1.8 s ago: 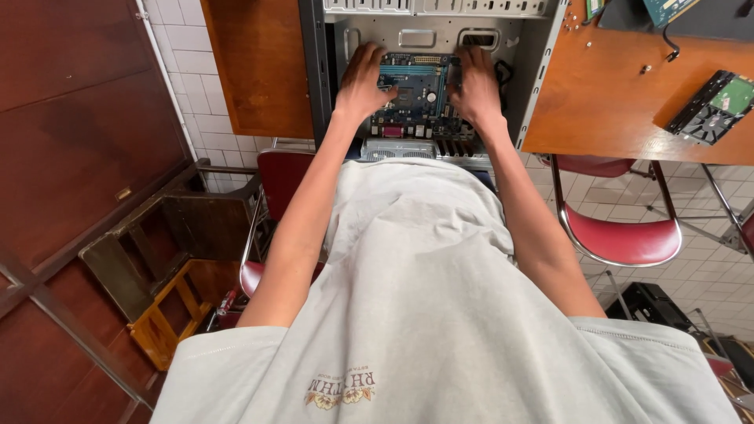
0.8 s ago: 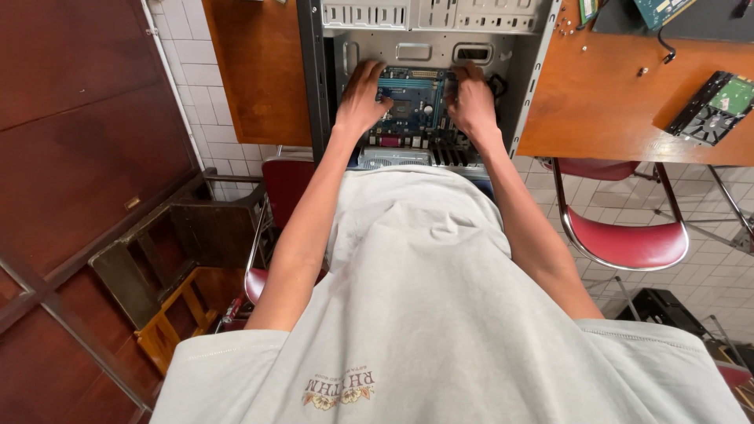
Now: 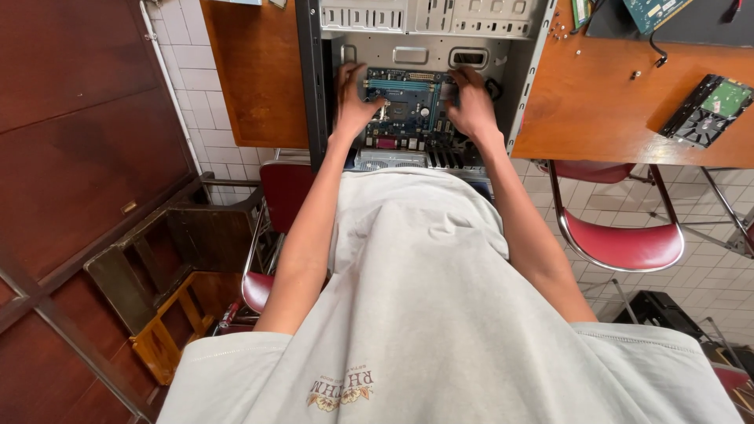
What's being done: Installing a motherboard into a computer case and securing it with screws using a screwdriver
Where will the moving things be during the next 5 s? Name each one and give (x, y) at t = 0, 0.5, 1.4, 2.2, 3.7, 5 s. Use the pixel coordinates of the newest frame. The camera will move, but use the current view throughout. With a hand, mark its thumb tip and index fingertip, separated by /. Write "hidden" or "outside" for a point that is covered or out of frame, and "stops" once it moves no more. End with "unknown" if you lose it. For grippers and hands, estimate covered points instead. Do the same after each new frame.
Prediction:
blue motherboard: (402, 108) (399, 109) (415, 112) (416, 113) (427, 107) (427, 107)
left hand: (384, 96)/(367, 65) (384, 94)/(366, 64) (403, 104)/(399, 69) (402, 109)/(399, 70) (389, 88)/(407, 55) (380, 181)/(384, 167)
right hand: (448, 99)/(449, 70) (446, 102)/(447, 70) (470, 92)/(450, 74) (472, 99)/(451, 74) (531, 86)/(528, 73) (560, 49)/(566, 48)

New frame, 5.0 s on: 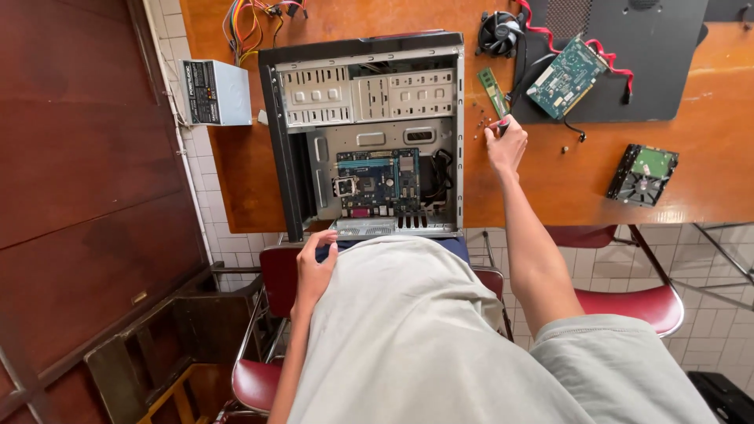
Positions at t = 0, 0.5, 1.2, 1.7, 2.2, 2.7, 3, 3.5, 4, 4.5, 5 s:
black and red handled screwdriver: (504, 120) (513, 135) (501, 129) (476, 184) (419, 235) (426, 266) (427, 289) (416, 346) (416, 356) (408, 369) (404, 365)
small metal screw: hidden hidden hidden hidden (382, 231) (380, 253) (365, 268) (356, 285) (345, 301) (339, 320) (333, 316)
left hand: (333, 245)/(336, 232) (349, 231)/(350, 218) (342, 249)/(346, 235) (388, 220)/(384, 202) (370, 248)/(349, 235) (367, 268)/(363, 275) (363, 272)/(347, 278) (339, 282)/(304, 274) (339, 301)/(306, 285) (329, 314)/(298, 302) (329, 312)/(296, 301)
right hand: (488, 130)/(492, 129) (490, 141)/(503, 148) (485, 131)/(491, 132) (453, 180)/(467, 195) (396, 226)/(406, 245) (392, 251)/(407, 275) (385, 276)/(404, 300) (413, 364)/(408, 323) (415, 376)/(406, 335) (414, 389)/(401, 346) (404, 380)/(397, 343)

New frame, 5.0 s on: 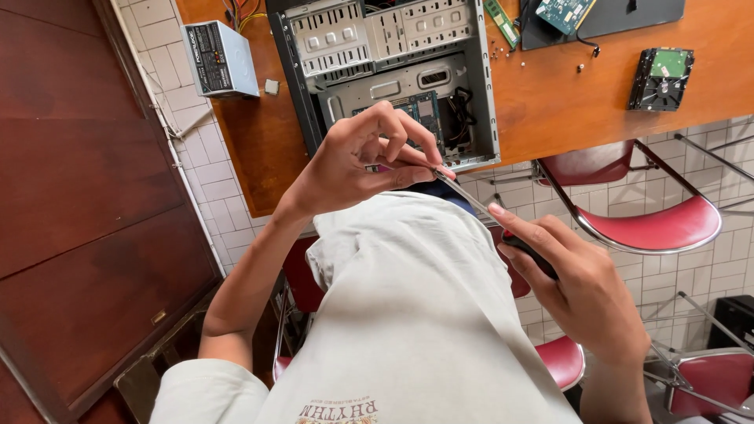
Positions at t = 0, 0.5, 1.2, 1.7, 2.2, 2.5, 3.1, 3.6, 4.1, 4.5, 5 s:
blue motherboard: (409, 118) (409, 118) (409, 118) (409, 118) (409, 118) (409, 118) (390, 123) stops
black and red handled screwdriver: (507, 233) (523, 220) (492, 204) (497, 170) (449, 117) (447, 108) (447, 120) stops
small metal screw: (435, 171) (465, 157) (450, 156) (463, 125) hidden hidden hidden hidden hidden hidden hidden
left hand: (427, 173)/(393, 160) (418, 185)/(398, 149) (379, 390)/(427, 351) (399, 104)/(400, 99) (427, 111)/(422, 87) (423, 117)/(421, 93) (418, 126)/(422, 103) (415, 126)/(419, 104) stops
right hand: (508, 252)/(497, 209) (517, 237)/(519, 212) (486, 213)/(490, 198) (495, 183)/(501, 167) (449, 126)/(456, 123) (447, 120)/(454, 114) (448, 129)/(454, 121) (448, 126)/(453, 117) (448, 129)/(453, 120) stops

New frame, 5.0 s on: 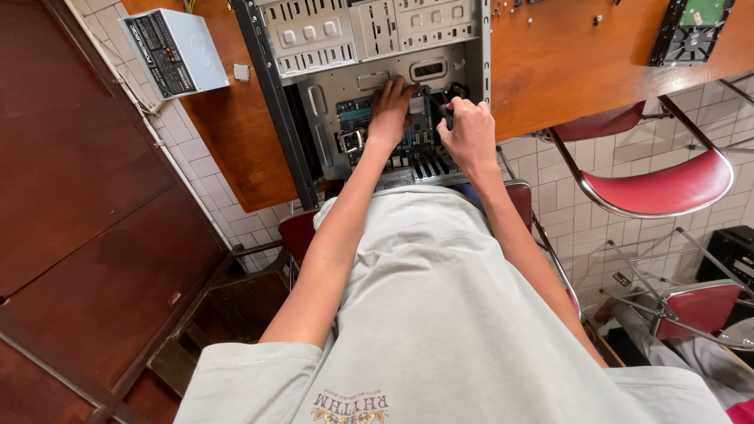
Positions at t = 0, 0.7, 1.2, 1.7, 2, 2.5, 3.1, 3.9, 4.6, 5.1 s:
black and red handled screwdriver: (445, 112) (432, 84) (437, 84) (443, 86) (446, 81) (438, 88) (434, 94) (435, 87) stops
left hand: (410, 117)/(414, 88) (412, 115)/(421, 82) (415, 120)/(416, 84) (416, 117)/(414, 82) (414, 121)/(412, 83) (410, 121)/(412, 85) (398, 119)/(397, 94) (403, 131)/(398, 94) (408, 130)/(400, 90) (408, 130)/(402, 88)
right hand: (445, 121)/(450, 112) (450, 97)/(443, 77) (458, 89)/(447, 76) (466, 98)/(458, 72) (450, 73)/(459, 83) (437, 79)/(451, 84) (432, 94)/(445, 78) (447, 81)/(452, 86) (434, 93)/(453, 66) (453, 90)/(452, 97)

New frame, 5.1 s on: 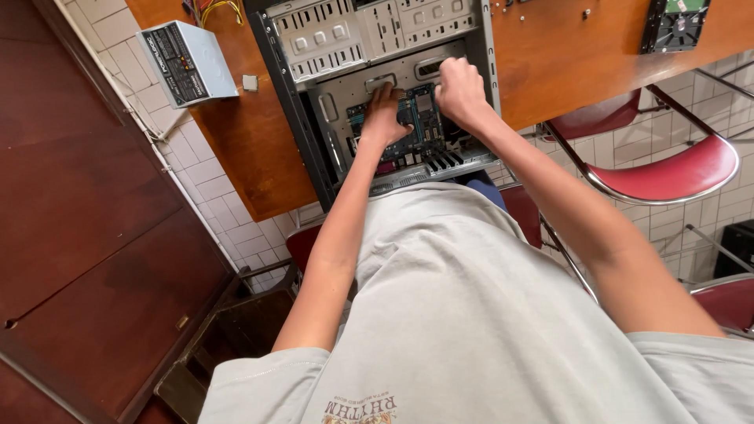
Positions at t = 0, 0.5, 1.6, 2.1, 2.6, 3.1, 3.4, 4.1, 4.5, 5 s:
black and red handled screwdriver: (437, 85) (431, 80) (434, 81) (437, 82) (433, 81) (448, 96) (433, 91) (436, 95) (445, 89) (429, 97)
left hand: (410, 130)/(401, 90) (408, 130)/(400, 91) (403, 130)/(396, 93) (404, 126)/(397, 88) (407, 121)/(397, 87) (403, 119)/(398, 87) (404, 119)/(399, 87) (417, 109)/(410, 78) (443, 100)/(443, 88) (435, 104)/(438, 72)
right hand: (452, 85)/(451, 91) (463, 83)/(449, 90) (429, 83)/(450, 58) (440, 78)/(446, 72) (442, 100)/(444, 83) (449, 113)/(452, 74) (433, 95)/(440, 80) (430, 90)/(447, 84) (437, 87)/(447, 76) (439, 98)/(447, 82)

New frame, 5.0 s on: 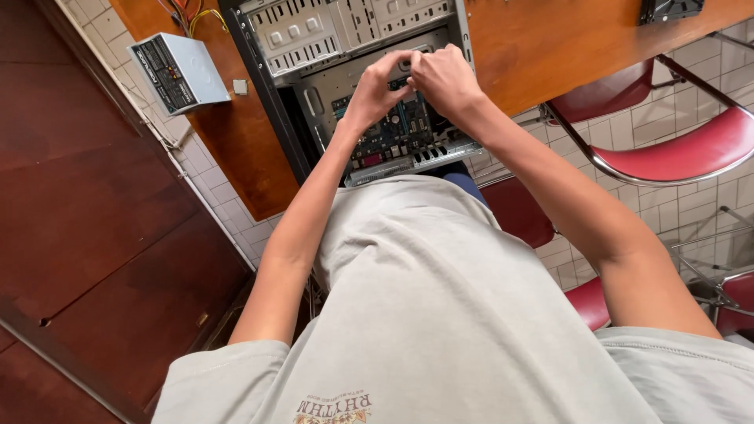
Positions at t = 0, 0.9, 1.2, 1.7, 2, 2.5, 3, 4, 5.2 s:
black and red handled screwdriver: (410, 81) (418, 78) (420, 74) (417, 72) (421, 73) (420, 61) (426, 77) (419, 69) (415, 72)
left hand: (415, 87)/(414, 55) (418, 104)/(414, 60) (355, 152)/(355, 132) (348, 162)/(345, 162) (349, 161)/(344, 162) (374, 108)/(358, 87) (370, 110)/(359, 91) (367, 122)/(354, 88) (312, 151)/(316, 133)
right hand: (422, 82)/(428, 64) (416, 80)/(424, 51) (437, 90)/(421, 66) (424, 78)/(417, 50) (414, 73)/(431, 55) (424, 65)/(422, 47) (423, 85)/(436, 63) (426, 65)/(432, 64) (426, 83)/(415, 52)

